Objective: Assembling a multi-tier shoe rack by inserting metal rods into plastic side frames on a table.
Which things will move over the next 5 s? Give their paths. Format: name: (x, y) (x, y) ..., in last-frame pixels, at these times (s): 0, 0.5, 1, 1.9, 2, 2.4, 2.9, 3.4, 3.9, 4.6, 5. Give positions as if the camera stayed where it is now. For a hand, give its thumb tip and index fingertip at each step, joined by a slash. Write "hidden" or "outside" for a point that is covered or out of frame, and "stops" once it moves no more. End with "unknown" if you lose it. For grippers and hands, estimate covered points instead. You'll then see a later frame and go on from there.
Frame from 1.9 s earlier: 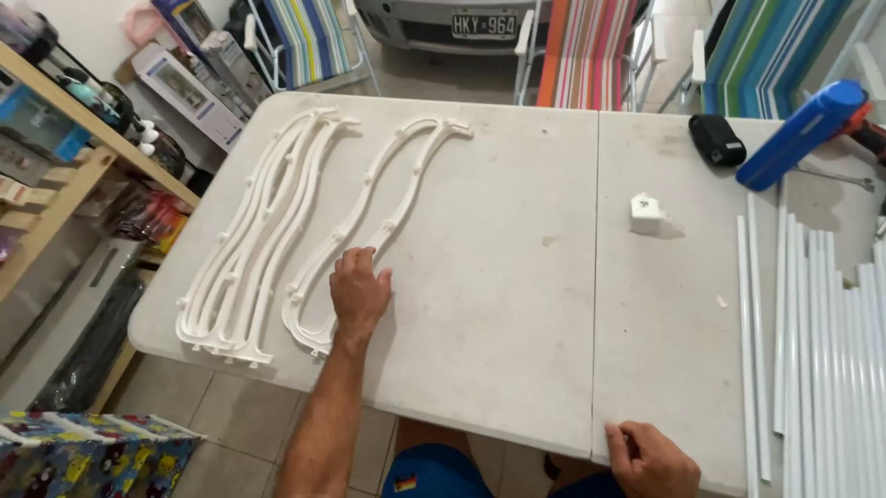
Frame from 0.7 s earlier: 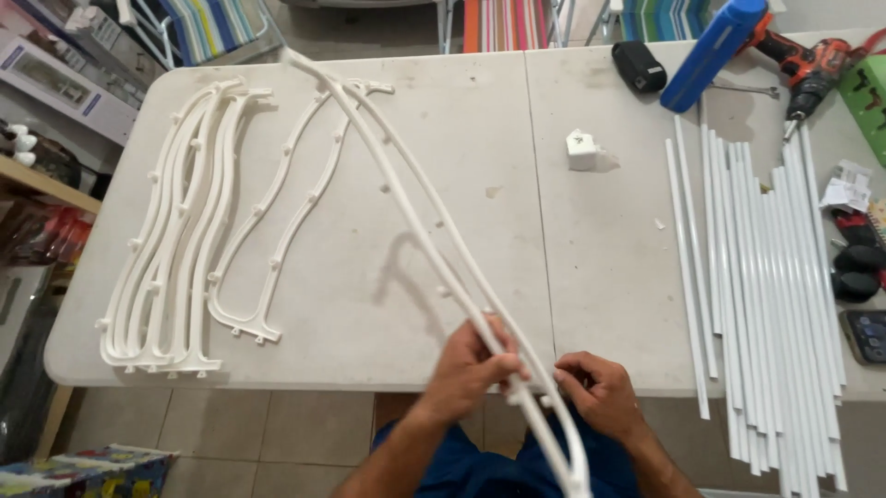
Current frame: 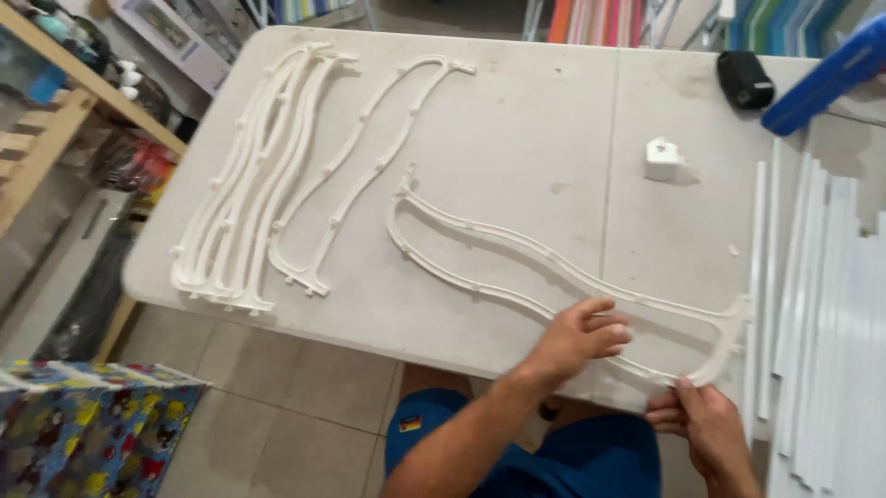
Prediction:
white wavy plastic side frame: (568, 293) (541, 272) (534, 296) (562, 326) (561, 325) (550, 326) (570, 318) (579, 315) (576, 320) (571, 319) (560, 315)
white metal rod: hidden (788, 304) (773, 310) (533, 164) (456, 166) (374, 136) (376, 104) (365, 126) (355, 182) stops
white metal rod: hidden (799, 269) (793, 273) (556, 157) (474, 160) (325, 125) (375, 94) (387, 113) (468, 139) (522, 145) (519, 159)
left hand: (624, 330)/(617, 305) (505, 306)/(518, 289) (530, 331)/(538, 328) (467, 322)/(462, 300) (423, 292)/(419, 273) (392, 275)/(399, 265) (406, 277)/(410, 272) (409, 278)/(406, 277) (405, 280)/(402, 281) (439, 340)/(435, 338) (428, 334)/(424, 330)
right hand: (681, 377)/(663, 397) (763, 362)/(792, 375) (769, 358)/(781, 370) (468, 258)/(465, 253) (420, 237)/(417, 220) (370, 235)/(360, 208) (354, 189)/(347, 185) (346, 209)/(355, 226) (427, 248)/(421, 249) (430, 307)/(436, 326) (401, 304)/(413, 327)

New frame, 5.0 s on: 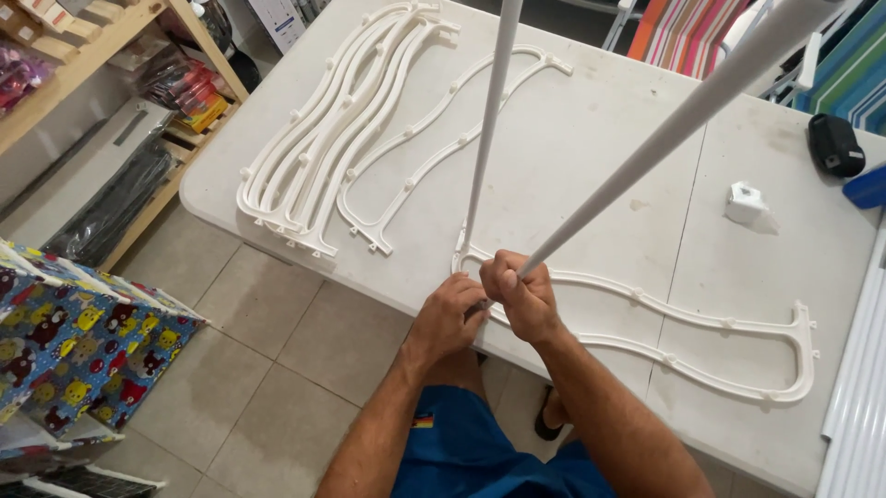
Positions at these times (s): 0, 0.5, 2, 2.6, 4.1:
white wavy plastic side frame: (634, 321) (631, 318) (597, 300) (599, 300) (620, 309)
white metal rod: (651, 155) (683, 191) (550, 136) stops
white metal rod: hidden hidden hidden (859, 400) (689, 146)
white metal rod: hidden hidden hidden (851, 405) (694, 155)
left hand: (488, 311)/(486, 306) (483, 310)/(485, 301) (487, 287)/(481, 275) (485, 288)/(478, 274) (539, 262)/(555, 252)
right hand: (507, 268)/(503, 295) (495, 272)/(509, 304) (841, 422)/(878, 419) (823, 406)/(859, 428) (585, 217)/(585, 217)

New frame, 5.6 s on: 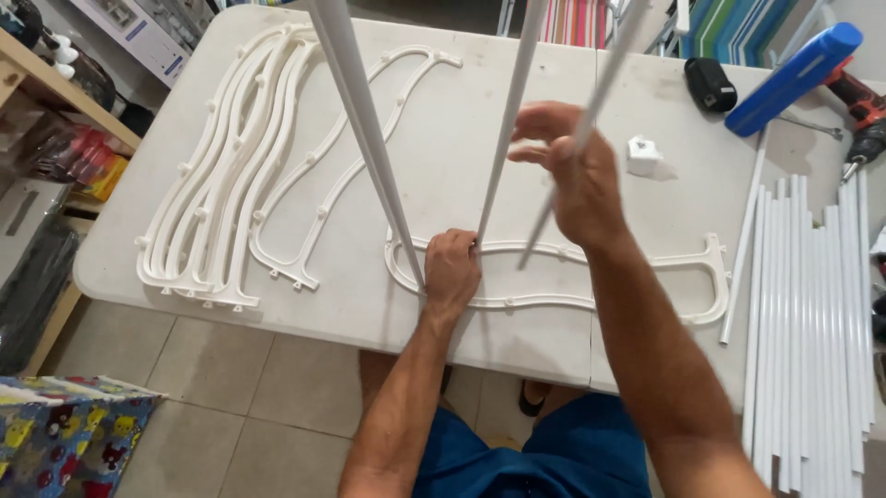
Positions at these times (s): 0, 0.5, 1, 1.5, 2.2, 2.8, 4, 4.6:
white wavy plastic side frame: (554, 277) (555, 266) (553, 264) (554, 265) (535, 273) stops
white metal rod: (584, 131) (706, 171) (640, 165) (659, 151) (575, 116) stops
white metal rod: hidden hidden hidden hidden (768, 322) (783, 308) (694, 109) (690, 109)
white metal rod: hidden hidden hidden hidden hidden (780, 245) (696, 109) (702, 109)
left hand: (472, 249)/(478, 242) (508, 296)/(516, 285) (514, 292)/(515, 287) (520, 294)/(519, 290) (496, 302)/(497, 297) (492, 298)/(490, 291) (549, 252)/(553, 230) (546, 247)/(552, 231)
right hand: (565, 137)/(521, 112) (600, 228)/(572, 255) (556, 224)/(540, 244) (554, 226)/(569, 258) (738, 287)/(761, 296) (773, 284)/(774, 294) (664, 130)/(628, 151) (650, 139)/(618, 160)

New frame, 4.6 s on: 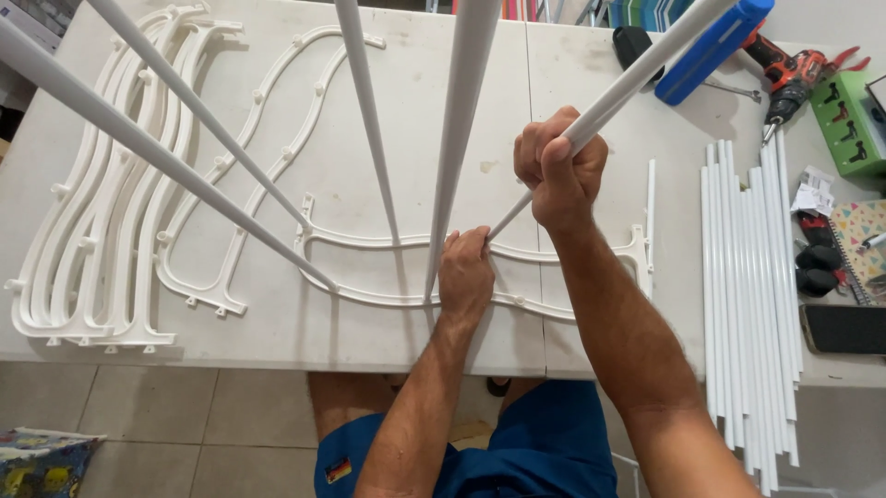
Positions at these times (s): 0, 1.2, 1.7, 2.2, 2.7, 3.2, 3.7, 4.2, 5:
white wavy plastic side frame: (473, 274) (471, 259) (472, 257) (466, 256) (462, 257) (469, 254) (463, 263) (470, 264) (463, 259)
white metal rod: (598, 118) (580, 97) stops
white metal rod: (623, 97) (790, 163) (762, 251) (741, 165) (682, 257) (728, 175) (738, 164) stops
white metal rod: (651, 263) (651, 263) (651, 263) (651, 263) (651, 263) (651, 263) (655, 312) (701, 274) (864, 130)
left hand: (486, 246)/(490, 229) (486, 235)/(486, 211) (523, 285)/(526, 280) (524, 283)/(518, 284) (521, 280)/(518, 283) (530, 277)/(521, 279) (525, 292)/(513, 292) (532, 324)/(515, 328) (567, 254)/(571, 245)
right hand: (568, 139)/(541, 162) (632, 207)/(607, 233) (556, 258)/(555, 291) (556, 243)/(546, 256) (549, 255)/(549, 292) (548, 259)/(572, 273) (632, 282)/(658, 270) (700, 263)/(698, 262) (714, 198)/(662, 217)

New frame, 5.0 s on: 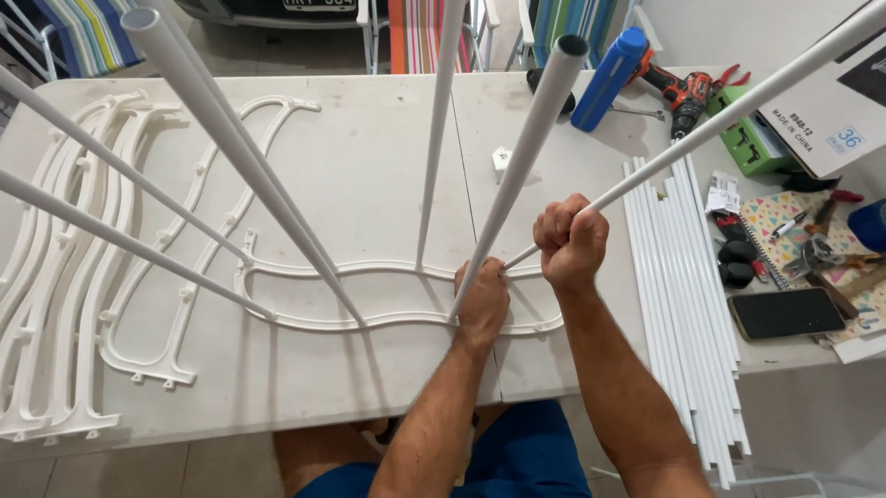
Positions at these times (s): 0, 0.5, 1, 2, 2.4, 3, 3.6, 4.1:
white metal rod: (692, 141) (688, 200) (590, 138) (569, 163) stops
white metal rod: hidden hidden hidden hidden (664, 299) (770, 207) (750, 292) (751, 244)
left hand: (505, 276)/(507, 266) (504, 276)/(501, 268) (507, 275)/(499, 275) (505, 279)/(503, 266) (530, 324)/(532, 312) (547, 333)/(545, 319) stops
right hand: (598, 210)/(565, 232) (583, 248)/(553, 259) (550, 203)/(531, 232) (659, 313)/(680, 311) (663, 306)/(670, 312) (681, 268)/(655, 282) (621, 312)/(603, 324) (570, 299)/(584, 325)

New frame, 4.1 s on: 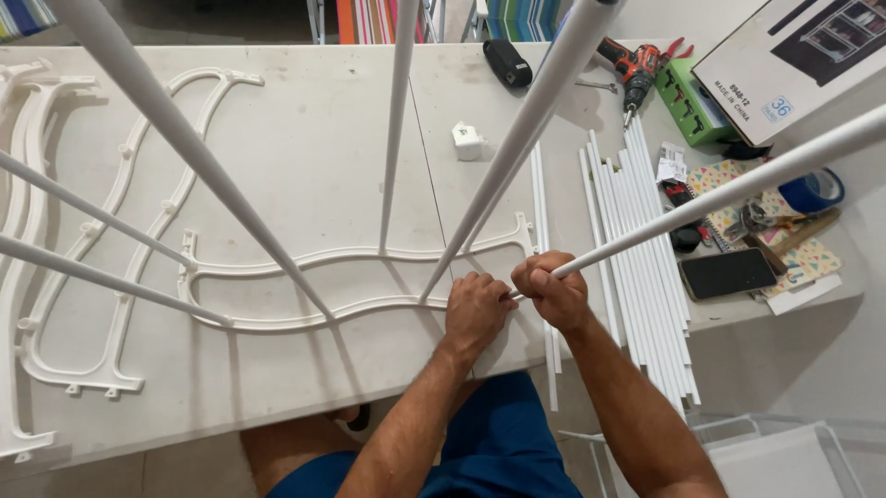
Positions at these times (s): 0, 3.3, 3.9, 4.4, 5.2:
white wavy plastic side frame: (360, 281) (198, 222) stops
white wavy plastic side frame: (127, 228) hidden outside outside outside

